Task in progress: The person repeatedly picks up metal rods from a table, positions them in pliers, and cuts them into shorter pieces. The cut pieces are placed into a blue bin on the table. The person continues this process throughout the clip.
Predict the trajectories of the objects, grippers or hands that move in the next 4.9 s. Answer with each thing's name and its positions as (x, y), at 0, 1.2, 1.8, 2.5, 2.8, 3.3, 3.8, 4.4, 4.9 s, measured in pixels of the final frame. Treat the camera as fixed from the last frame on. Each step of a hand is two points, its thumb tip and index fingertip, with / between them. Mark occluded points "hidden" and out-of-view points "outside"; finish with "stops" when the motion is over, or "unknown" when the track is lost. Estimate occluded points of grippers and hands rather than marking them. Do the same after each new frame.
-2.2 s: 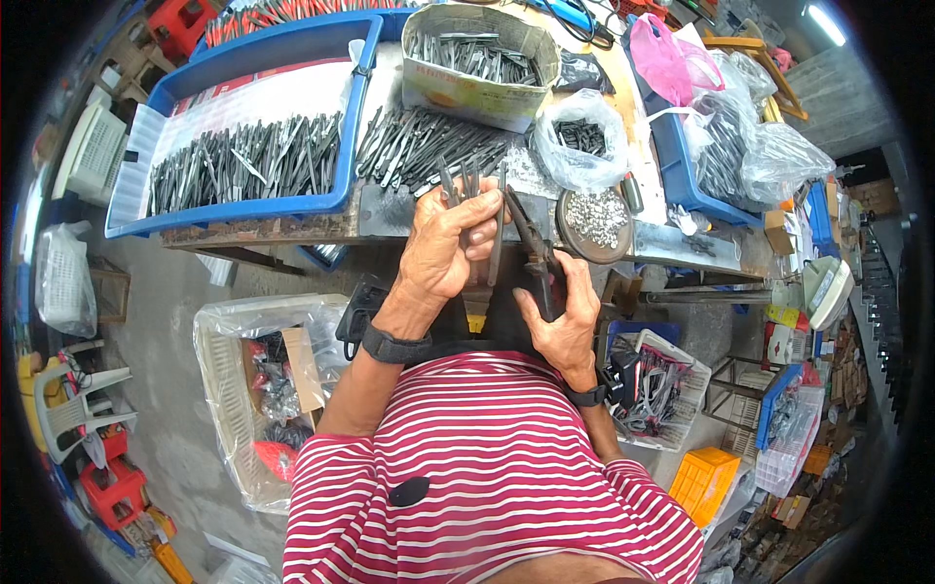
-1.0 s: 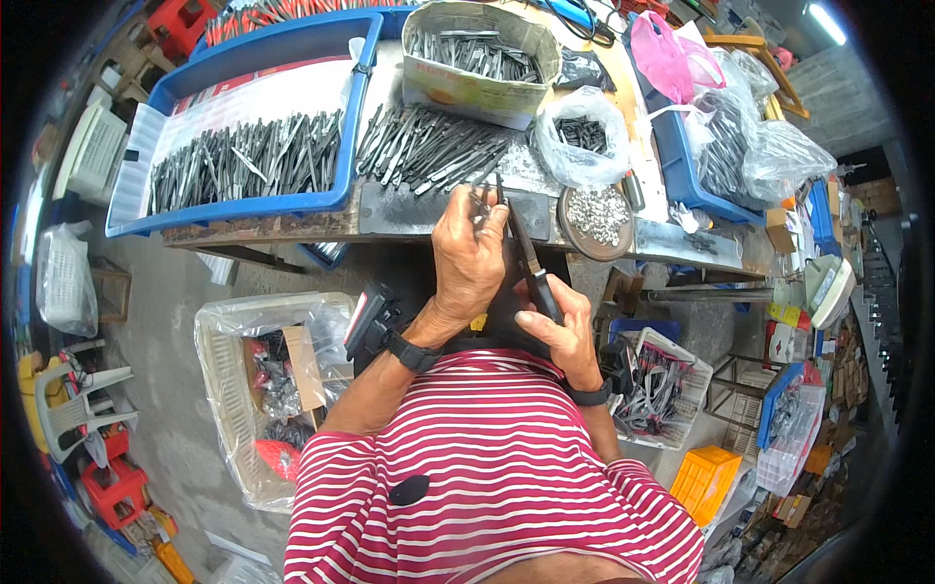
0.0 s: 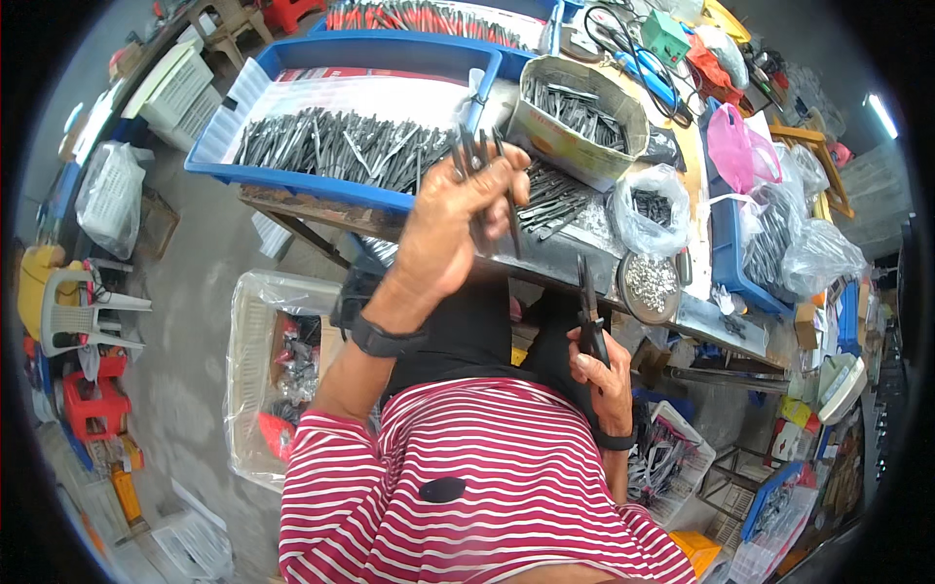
thin dark metal rods: hidden hidden hidden hidden hidden (577, 213) (565, 227) (559, 244) (559, 258)
left hand: (497, 159)/(517, 160) (490, 162)/(509, 138) (550, 213)/(559, 204) (554, 214)/(562, 205) (549, 217)/(562, 199) (567, 227)/(568, 220) (564, 236)/(559, 238) (554, 250)/(557, 251) (555, 263)/(555, 262)

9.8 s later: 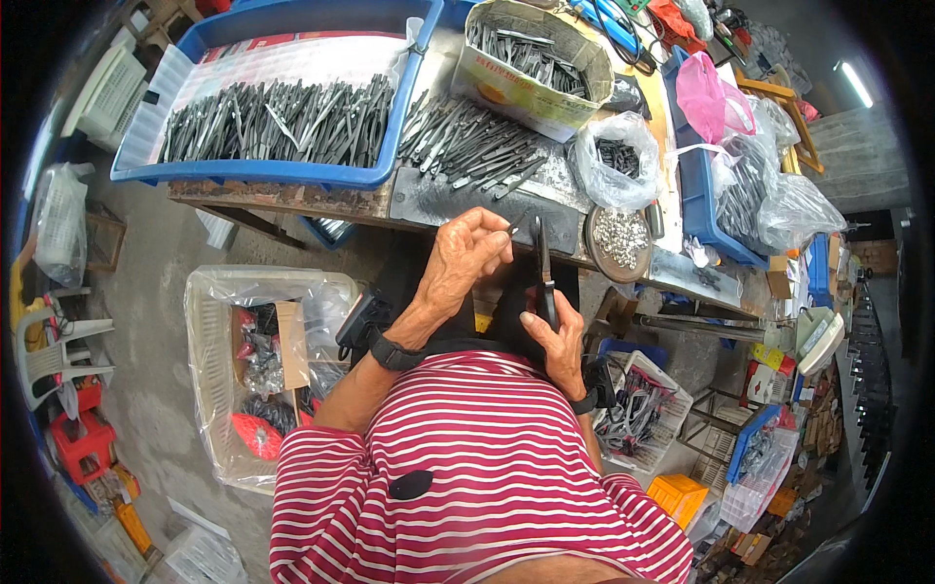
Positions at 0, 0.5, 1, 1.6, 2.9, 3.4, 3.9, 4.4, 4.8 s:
black long-nose pliers: (545, 277) (547, 277) (548, 277) (547, 278) (551, 280) (549, 286) (548, 286) (549, 289) (571, 289)
thin dark metal rods: (513, 231) (514, 230) (514, 227) (514, 227) (509, 224) (520, 223) (521, 239) (539, 219) (564, 210)
left hand: (506, 233)/(507, 229) (507, 233)/(509, 228) (508, 230)/(511, 228) (507, 229)/(510, 229) (504, 225)/(507, 219) (515, 223)/(517, 218) (516, 228)/(519, 226) (534, 230)/(532, 220) (552, 212)/(550, 206)
right hand: (523, 315)/(531, 299) (523, 313)/(529, 298) (525, 312)/(531, 304) (524, 313)/(530, 303) (525, 314)/(538, 294) (530, 311)/(560, 277) (539, 307)/(566, 276) (533, 333)/(535, 305) (564, 333)/(543, 308)

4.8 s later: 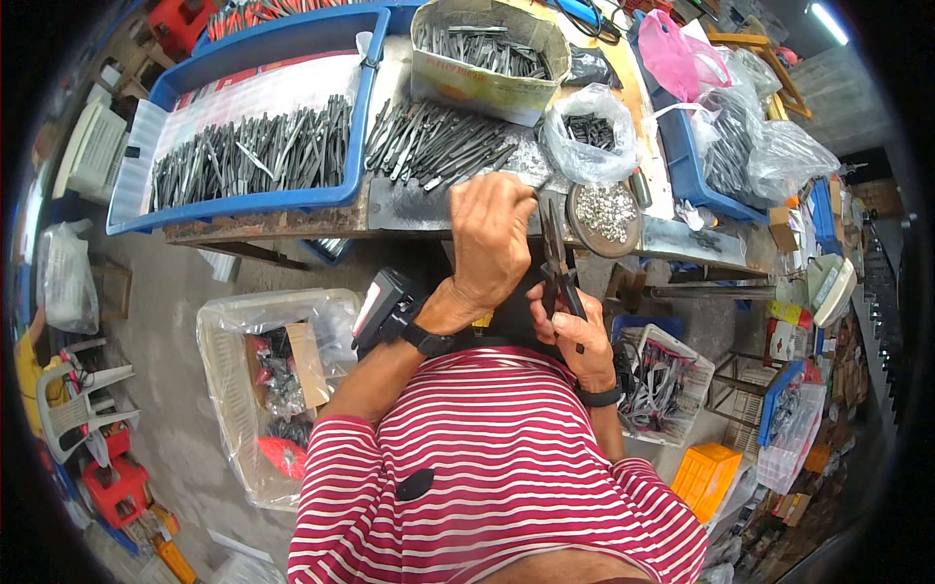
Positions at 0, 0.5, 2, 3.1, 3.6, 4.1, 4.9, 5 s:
black long-nose pliers: (560, 272) (550, 257) (538, 227) (543, 244) (543, 257) (554, 257) (553, 251) (550, 249)
thin dark metal rods: (536, 194) (474, 116) hidden (487, 184) (521, 193) (489, 157) (481, 149) (479, 148)
left hand: (525, 198)/(521, 192) (460, 133)/(457, 123) (454, 138)/(453, 122) (493, 182)/(497, 176) (519, 196)/(524, 189) (489, 149)/(480, 154) (470, 159)/(466, 133) (469, 158)/(463, 135)
right hand: (557, 317)/(536, 295) (542, 297)/(533, 280) (530, 275)/(531, 249) (537, 268)/(569, 232) (536, 305)/(532, 284) (560, 293)/(535, 282) (547, 289)/(535, 275) (544, 288)/(533, 273)

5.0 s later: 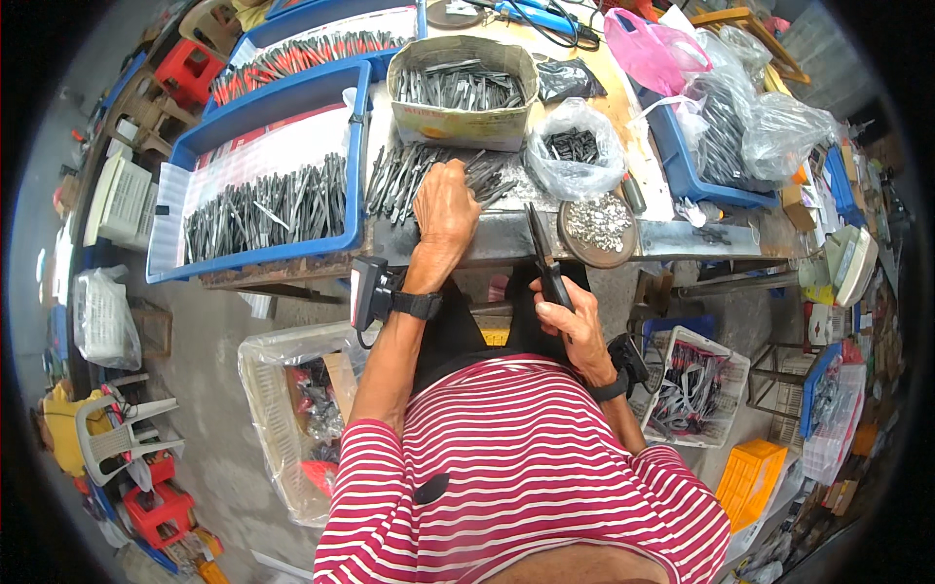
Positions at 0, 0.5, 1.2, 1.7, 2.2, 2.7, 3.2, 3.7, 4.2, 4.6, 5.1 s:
black long-nose pliers: (546, 267) (538, 251) (526, 257) (526, 268) (545, 277) (545, 277) (552, 273) (542, 265) (537, 266) (537, 271) (547, 291)
thin dark metal rods: (463, 184) (457, 180) (462, 208) (460, 219) (507, 200) (497, 208) (486, 216) (474, 225) (474, 232) (474, 238) (522, 254)
left hand: (464, 190)/(456, 169) (495, 199)/(483, 191) (474, 203)/(474, 199) (484, 212)/(480, 210) (501, 208)/(498, 199) (495, 180)/(495, 166) (506, 177)/(501, 165) (490, 200)/(491, 199) (476, 217)/(484, 209) (482, 225)/(485, 221) (505, 245)/(513, 231)
right hand: (542, 305)/(535, 291) (522, 290)/(540, 254) (522, 286)/(546, 247) (517, 312)/(527, 278) (559, 315)/(530, 301) (547, 309)/(534, 296) (547, 301)/(539, 286) (527, 301)/(547, 262) (529, 294)/(552, 255) (532, 298)/(551, 262) (552, 335)/(535, 321)

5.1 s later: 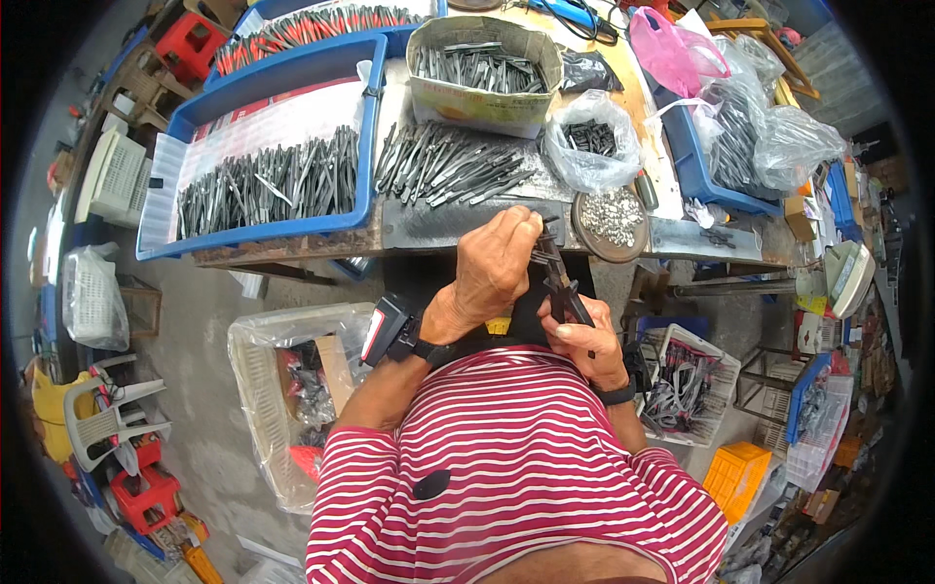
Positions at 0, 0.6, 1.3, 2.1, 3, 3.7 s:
black long-nose pliers: (560, 282) (556, 274) (558, 266) (587, 237) (607, 235) (561, 268)
thin dark metal rods: (539, 242) (490, 140) (496, 167) (502, 202) (512, 208) (495, 222)
left hand: (521, 232)/(532, 219) (490, 146)/(481, 142) (487, 172)/(490, 160) (528, 216)/(523, 210) (538, 217)/(535, 210) (509, 214)/(513, 205)
right hand: (563, 327)/(544, 312) (553, 310)/(540, 296) (550, 305)/(545, 289) (569, 278)/(590, 248) (586, 261)/(610, 235) (562, 295)/(586, 257)

